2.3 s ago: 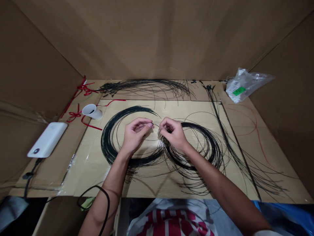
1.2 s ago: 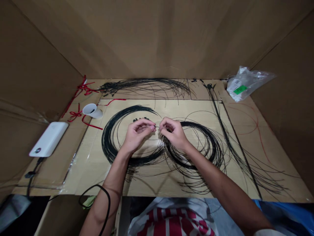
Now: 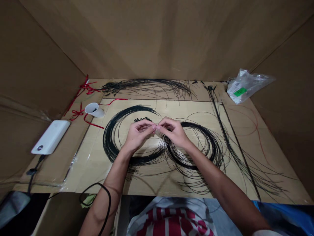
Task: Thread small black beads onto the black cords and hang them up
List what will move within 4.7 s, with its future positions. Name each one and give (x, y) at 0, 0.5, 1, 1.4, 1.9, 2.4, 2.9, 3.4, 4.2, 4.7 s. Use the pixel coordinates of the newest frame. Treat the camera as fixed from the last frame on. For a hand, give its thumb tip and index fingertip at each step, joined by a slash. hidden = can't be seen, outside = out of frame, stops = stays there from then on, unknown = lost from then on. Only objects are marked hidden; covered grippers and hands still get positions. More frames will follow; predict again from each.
left hand: (158, 128)/(155, 126) (156, 126)/(154, 125) (155, 125)/(154, 125) (156, 124)/(154, 124) (159, 126)/(155, 127) (153, 121)/(150, 123) (153, 124)/(150, 124) (146, 130)/(147, 131) (145, 129)/(148, 129) (147, 127)/(149, 124)

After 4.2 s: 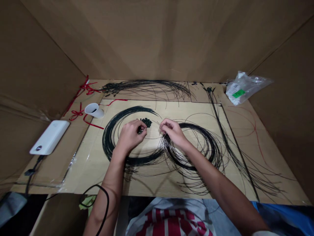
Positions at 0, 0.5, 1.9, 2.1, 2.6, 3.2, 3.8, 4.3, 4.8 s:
small black bead: hidden (146, 126) (150, 123) (151, 123) (151, 122) (152, 124) stops
left hand: (145, 130)/(147, 129) (146, 128)/(149, 125) (150, 124)/(144, 120) (150, 124)/(145, 121) (151, 124)/(146, 121) (151, 125)/(147, 120) stops

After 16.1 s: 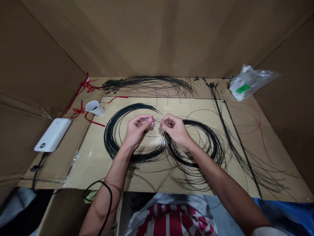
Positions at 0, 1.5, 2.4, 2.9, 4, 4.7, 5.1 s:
left hand: (153, 120)/(152, 118) (155, 123)/(154, 121) (157, 125)/(156, 123) (159, 128)/(158, 125) (158, 126)/(156, 125) stops

